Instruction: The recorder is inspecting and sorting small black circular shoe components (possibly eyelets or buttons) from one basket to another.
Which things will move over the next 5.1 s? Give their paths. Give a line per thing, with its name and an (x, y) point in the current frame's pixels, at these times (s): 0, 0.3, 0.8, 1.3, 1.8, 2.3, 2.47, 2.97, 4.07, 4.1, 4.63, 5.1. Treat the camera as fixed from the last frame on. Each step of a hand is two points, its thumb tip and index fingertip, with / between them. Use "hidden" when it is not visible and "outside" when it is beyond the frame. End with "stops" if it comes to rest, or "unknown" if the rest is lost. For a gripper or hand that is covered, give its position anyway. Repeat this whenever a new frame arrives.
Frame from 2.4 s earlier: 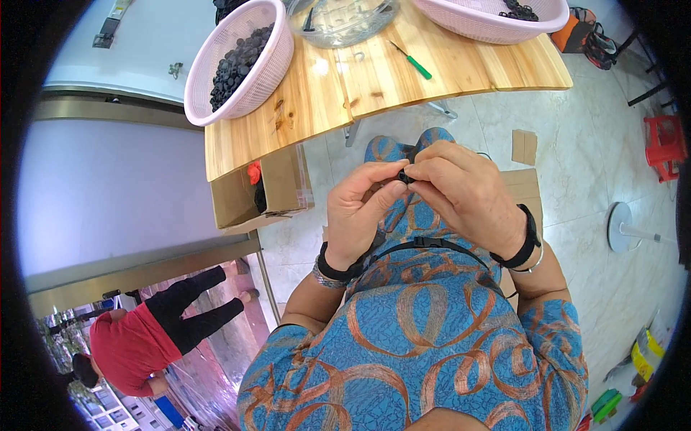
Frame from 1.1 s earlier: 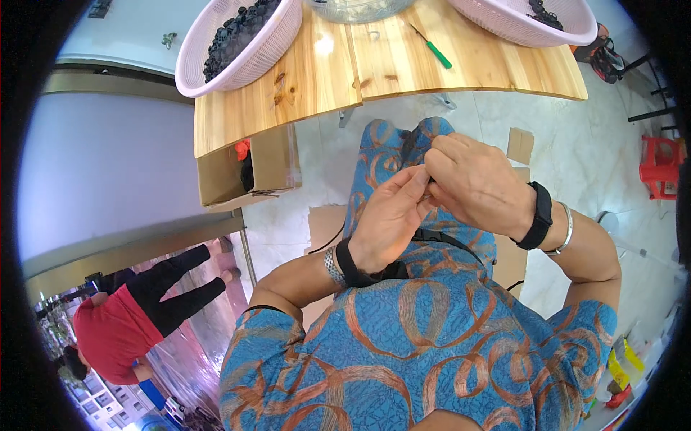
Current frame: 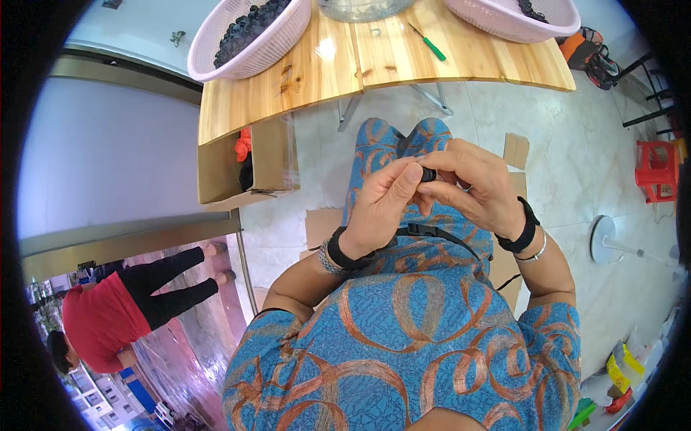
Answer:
green-handled screwdriver: (428, 42) (428, 42) (428, 42) (428, 42) (428, 42) (428, 42) (428, 42) (428, 42) (428, 42) (428, 42) (429, 42) (400, 119)
black round button housing: (425, 175) (425, 187) (418, 179) (410, 158) (398, 154) (413, 164) (415, 166) (413, 152) (404, 143) (403, 142) (352, 109) (344, 114)
black round button insert: (432, 175) (429, 187) (423, 179) (413, 158) (399, 154) (407, 153) (410, 153) (418, 152) (407, 143) (406, 142) (353, 107) (345, 111)
left hand: (410, 166)/(437, 176) (408, 172)/(432, 189) (404, 159)/(436, 177) (389, 147)/(427, 166) (375, 145)/(412, 157) (405, 161)/(418, 165) (409, 162)/(415, 167) (403, 144)/(418, 162) (393, 130)/(419, 141) (390, 129)/(414, 138) (332, 110)/(354, 99) (327, 104)/(353, 106)
right hand: (427, 192)/(424, 165) (425, 207)/(420, 177) (417, 197)/(422, 168) (410, 176)/(410, 150) (405, 166)/(401, 146) (417, 173)/(412, 155) (419, 175)/(414, 155) (420, 165)/(420, 143) (415, 153)/(407, 130) (415, 149)/(406, 126) (437, 48)/(442, 45) (410, 128)/(392, 111)

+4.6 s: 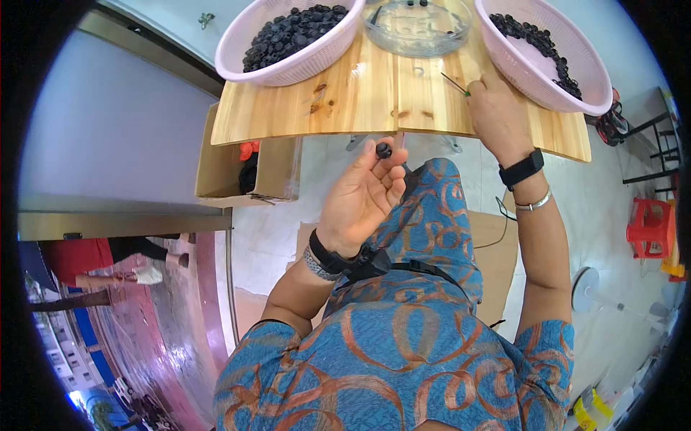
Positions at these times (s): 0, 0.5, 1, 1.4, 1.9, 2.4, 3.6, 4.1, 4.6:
green-handled screwdriver: (466, 93) (434, 178) (438, 189) (429, 182) (437, 167) (426, 128) (441, 93) (422, 95) (402, 99)
black round button housing: (383, 151) (376, 155) (387, 161) (392, 155) (401, 139) (407, 112) (422, 106) (438, 122) (432, 116)
black round button insert: (384, 149) (377, 152) (388, 158) (393, 153) (403, 136) (411, 114) (426, 105) (442, 124) (441, 118)
left hand: (363, 148)/(387, 141) (360, 141)/(386, 149) (370, 142)/(398, 158) (376, 139)/(404, 156) (385, 128)/(411, 140) (384, 96)/(416, 116) (408, 99)/(421, 98) (428, 111)/(433, 103) (429, 113)/(432, 101)
right hand: (472, 100)/(478, 98) (440, 187)/(428, 168) (435, 195)/(425, 179) (426, 189)/(420, 172) (430, 170)/(427, 150) (424, 140)/(426, 120) (435, 114)/(429, 99) (451, 116)/(445, 105) (448, 110)/(444, 101)

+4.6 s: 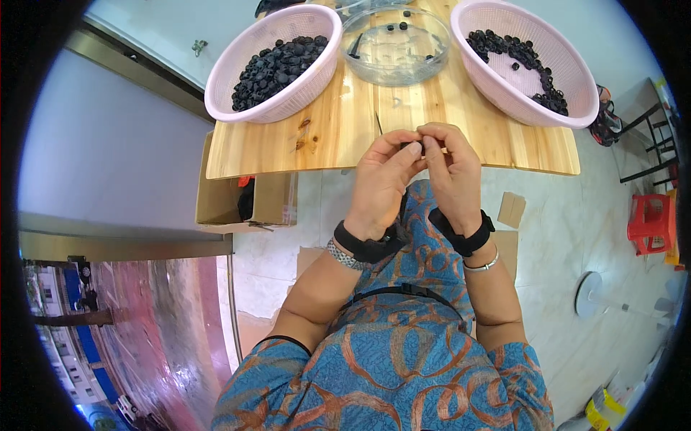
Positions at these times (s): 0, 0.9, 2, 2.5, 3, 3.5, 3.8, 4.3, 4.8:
green-handled screwdriver: (382, 133) (372, 110) stops
black round button housing: (412, 148) (358, 155) hidden (278, 156) (266, 147) hidden hidden hidden hidden
black round button insert: (421, 149) (362, 155) (413, 174) (421, 171) (440, 169) (450, 203) (471, 204) (467, 222) (466, 229)
left hand: (409, 145)/(411, 133) (348, 162)/(347, 151) (379, 174)/(389, 170) (293, 152)/(292, 151) (283, 142)/(287, 137) outside (400, 31)/(398, 31) (383, 47)/(380, 43) (385, 51)/(382, 46)
right hand: (428, 140)/(424, 132) (372, 172)/(368, 147) (418, 184)/(411, 168) (424, 177)/(421, 166) (441, 176)/(439, 163) (447, 215)/(450, 194) (466, 214)/(471, 191) (463, 233)/(467, 211) (464, 239)/(469, 221)

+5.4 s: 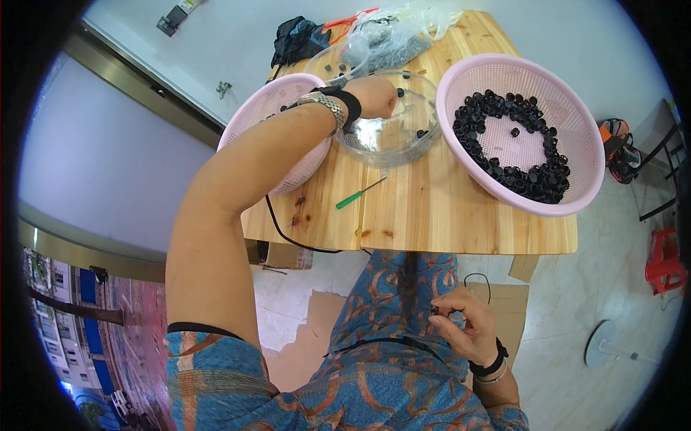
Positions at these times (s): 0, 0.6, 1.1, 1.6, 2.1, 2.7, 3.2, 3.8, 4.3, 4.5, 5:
black round button housing: hidden hidden hidden hidden (369, 292) hidden hidden (389, 273) (382, 279) stops
black round button insert: (435, 310) (438, 302) (459, 252) (432, 275) (420, 290) (429, 278) (438, 283) (432, 280) (414, 288) (409, 289) (397, 292)
tiny metal spring: hidden hidden hidden (421, 277) (410, 290) (419, 279) (429, 283) (425, 277) (406, 285) (404, 287) (392, 287)
left hand: (384, 116)/(382, 111) (393, 126)/(389, 119) (428, 253)/(419, 257) (414, 291)/(415, 285) (403, 300)/(405, 293) (409, 284)/(414, 278) (409, 287)/(422, 280) (384, 280)/(397, 254) (377, 291)/(387, 265) (370, 284)/(382, 261) (371, 285)/(382, 263)
right hand: (432, 321)/(437, 304) (439, 309)/(441, 295) (470, 260)/(458, 240) (434, 286)/(431, 264) (425, 300)/(421, 279) (431, 290)/(431, 271) (440, 295)/(441, 277) (436, 291)/(435, 272) (416, 300)/(417, 279) (409, 301)/(413, 282) (396, 302)/(404, 288)

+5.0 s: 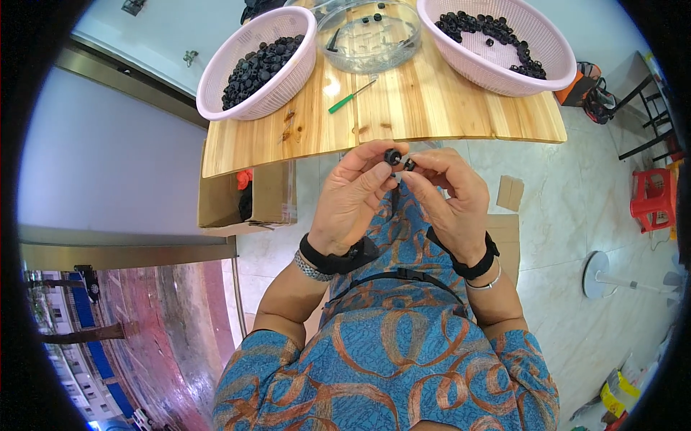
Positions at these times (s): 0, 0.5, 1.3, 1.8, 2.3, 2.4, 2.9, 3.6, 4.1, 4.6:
black round button housing: (392, 157) (397, 160) (401, 162) (402, 163) (402, 164) (402, 166) (403, 169) (413, 179) (417, 189) (402, 179)
black round button insert: (409, 165) (406, 165) (407, 167) (408, 165) (407, 166) (408, 168) (410, 171) (418, 178) (418, 187) (407, 179)
left hand: (380, 166)/(387, 141) (387, 169)/(394, 145) (390, 171)/(396, 148) (389, 172)/(396, 149) (386, 169)/(395, 150) (388, 172)/(396, 151) (390, 178)/(397, 155) (398, 182)/(413, 164) (400, 189)/(418, 174) (392, 180)/(407, 164)
right hand: (410, 177)/(416, 159) (406, 177)/(416, 161) (408, 176)/(419, 164) (412, 177)/(417, 159) (409, 177)/(419, 161) (408, 179)/(420, 163) (410, 183)/(421, 166) (410, 193)/(420, 171) (415, 210)/(438, 186) (404, 197)/(427, 173)

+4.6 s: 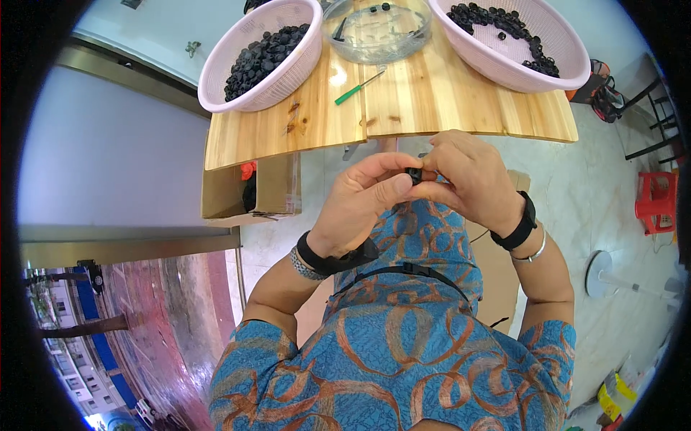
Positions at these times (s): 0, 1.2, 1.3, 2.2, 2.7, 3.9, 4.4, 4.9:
black round button housing: (412, 176) (389, 143) (384, 139) hidden hidden hidden hidden hidden
black round button insert: (417, 176) (397, 142) (392, 139) hidden hidden hidden hidden hidden
left hand: (401, 177)/(417, 160) (368, 139)/(396, 129) (361, 136)/(388, 125) outside (324, 14)/(324, 12) (321, 15)/(323, 14) outside (286, 89)/(297, 71)
right hand: (413, 195)/(439, 171) (411, 172)/(421, 152) (415, 171)/(425, 153) (458, 168)/(464, 153) (467, 163)/(473, 150) (452, 173)/(458, 161) (446, 117)/(450, 103) (377, 21)/(379, 17)

